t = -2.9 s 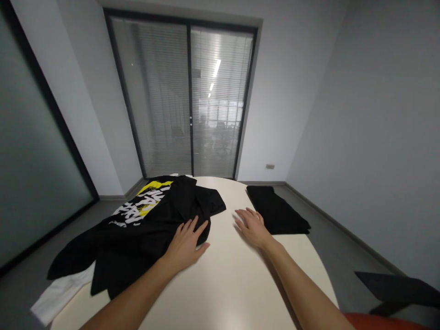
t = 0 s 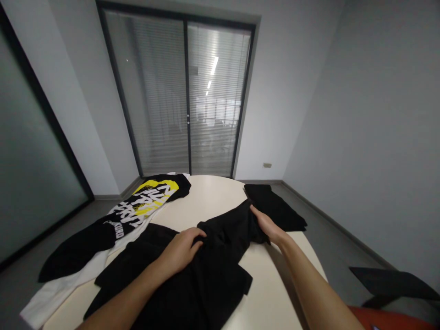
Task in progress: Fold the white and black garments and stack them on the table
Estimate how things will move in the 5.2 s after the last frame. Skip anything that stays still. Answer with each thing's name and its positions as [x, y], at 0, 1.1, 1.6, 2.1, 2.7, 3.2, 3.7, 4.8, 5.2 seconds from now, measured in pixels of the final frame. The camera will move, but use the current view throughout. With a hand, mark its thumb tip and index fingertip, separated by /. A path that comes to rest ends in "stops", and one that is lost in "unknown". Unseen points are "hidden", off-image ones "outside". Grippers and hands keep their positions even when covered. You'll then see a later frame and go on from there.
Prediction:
black Nike T-shirt: [192, 275] [193, 234] [199, 234] [205, 213] [208, 215] [208, 214] [208, 210] [212, 221] [213, 220]
left hand: [200, 243]/[207, 237] [168, 210]/[163, 204] [197, 248]/[200, 239] [183, 214]/[174, 202] [193, 234]/[200, 226] [195, 225]/[200, 214] [167, 206]/[161, 198] [163, 208]/[165, 205] [193, 256]/[202, 242]
right hand: [250, 204]/[239, 213] [256, 206]/[255, 199] [248, 217]/[253, 194] [253, 208]/[261, 193] [234, 222]/[232, 225] [238, 221]/[236, 224] [260, 203]/[258, 204] [263, 206]/[260, 203] [238, 251]/[234, 229]

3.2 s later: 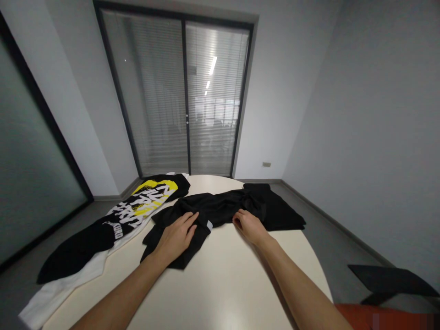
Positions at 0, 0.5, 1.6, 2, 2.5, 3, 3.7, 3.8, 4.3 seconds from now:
black Nike T-shirt: [206, 214] [207, 209] [210, 220] [212, 219] [207, 218] [207, 219] [209, 256] [209, 257] [206, 259]
left hand: [193, 225]/[199, 213] [165, 206]/[159, 198] [162, 208]/[163, 205] [191, 256]/[201, 241] [179, 210]/[177, 212] [176, 210]/[173, 207] [185, 231]/[188, 230] [189, 244]/[193, 227] [177, 267]/[185, 236]
right hand: [237, 220]/[235, 223] [258, 202]/[256, 203] [261, 204]/[259, 201] [237, 250]/[232, 228] [239, 211]/[239, 210] [237, 222]/[238, 223] [243, 246]/[243, 259] [241, 252]/[236, 252] [234, 283]/[219, 239]

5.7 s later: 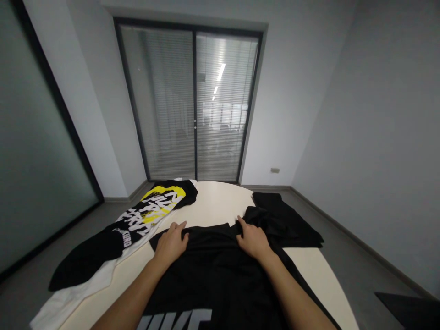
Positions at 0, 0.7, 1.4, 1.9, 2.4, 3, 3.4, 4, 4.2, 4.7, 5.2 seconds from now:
black Nike T-shirt: [214, 280] [212, 281] [213, 283] [213, 286] [212, 278] [214, 267] [216, 268] stops
left hand: [185, 233]/[186, 223] [173, 224]/[171, 217] [174, 239]/[175, 234] [180, 241]/[176, 243] [174, 211]/[178, 206] [182, 219]/[180, 205] [167, 209]/[164, 201] [154, 199]/[148, 200] [155, 201]/[149, 196] [194, 228]/[183, 217] [197, 232]/[188, 219]
right hand: [241, 234]/[238, 220] [243, 228]/[240, 227] [253, 220]/[259, 208] [252, 225]/[253, 222] [257, 219]/[252, 213] [252, 215]/[253, 199] [267, 211]/[272, 209] [281, 203]/[290, 200] [279, 213]/[287, 215] [279, 212]/[288, 216] [282, 214]/[283, 206]

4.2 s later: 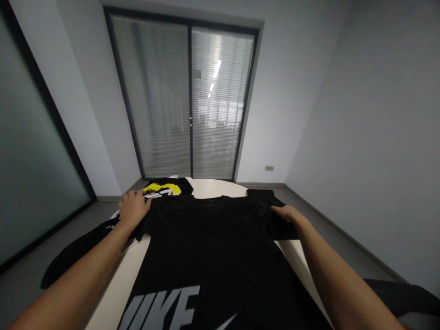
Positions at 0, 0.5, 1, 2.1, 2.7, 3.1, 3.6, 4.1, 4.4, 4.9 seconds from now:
left hand: [150, 198]/[144, 193] [189, 224]/[179, 213] [193, 228]/[184, 215] unknown
right hand: [272, 208]/[279, 210] [272, 207]/[280, 210] [274, 208]/[276, 201] [238, 217]/[232, 207] [231, 214]/[238, 203] [229, 214]/[237, 206] [227, 213]/[233, 206] [226, 209]/[234, 203] [227, 208]/[233, 203] [227, 213]/[230, 209]

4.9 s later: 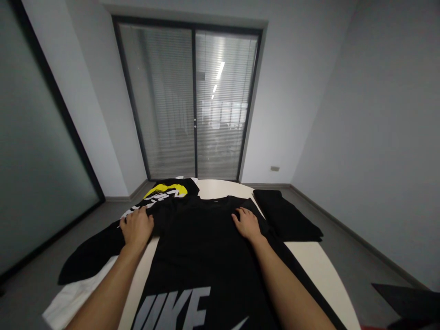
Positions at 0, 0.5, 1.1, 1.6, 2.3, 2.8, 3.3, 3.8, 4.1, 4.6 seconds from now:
left hand: [149, 214]/[146, 208] [174, 213]/[172, 201] [185, 230]/[181, 217] [189, 239]/[188, 222] [177, 224]/[177, 212] [180, 225]/[177, 215] [190, 232]/[184, 218] [189, 228]/[186, 216] [190, 231]/[187, 218] [186, 227]/[185, 213]
right hand: [234, 214]/[237, 210] [234, 214]/[236, 210] [231, 216]/[236, 209] [224, 212]/[226, 206] [187, 201]/[183, 191] [182, 220]/[183, 212] [222, 212]/[228, 204] [226, 211]/[233, 203] [230, 212]/[242, 205] [231, 218]/[240, 211]

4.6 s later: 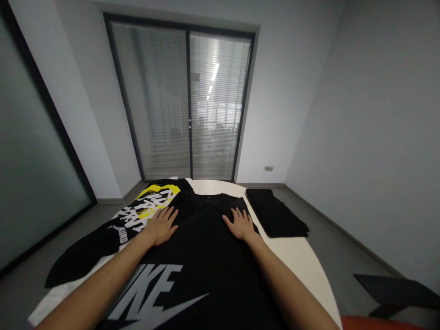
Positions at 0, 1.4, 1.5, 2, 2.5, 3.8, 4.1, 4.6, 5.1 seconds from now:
black Nike T-shirt: [203, 254] [208, 256] [209, 256] [205, 257] [202, 256] [212, 241] [213, 246] [214, 249] [214, 251]
left hand: [179, 226]/[179, 212] [199, 233]/[198, 219] [199, 233]/[198, 219] unknown
right hand: [224, 216]/[233, 209] [250, 213]/[250, 206] [251, 214]/[248, 207] [233, 213]/[232, 205] [217, 218]/[220, 202] [221, 208]/[227, 201] [231, 214]/[239, 208] [237, 228]/[241, 227] [237, 269]/[233, 252]

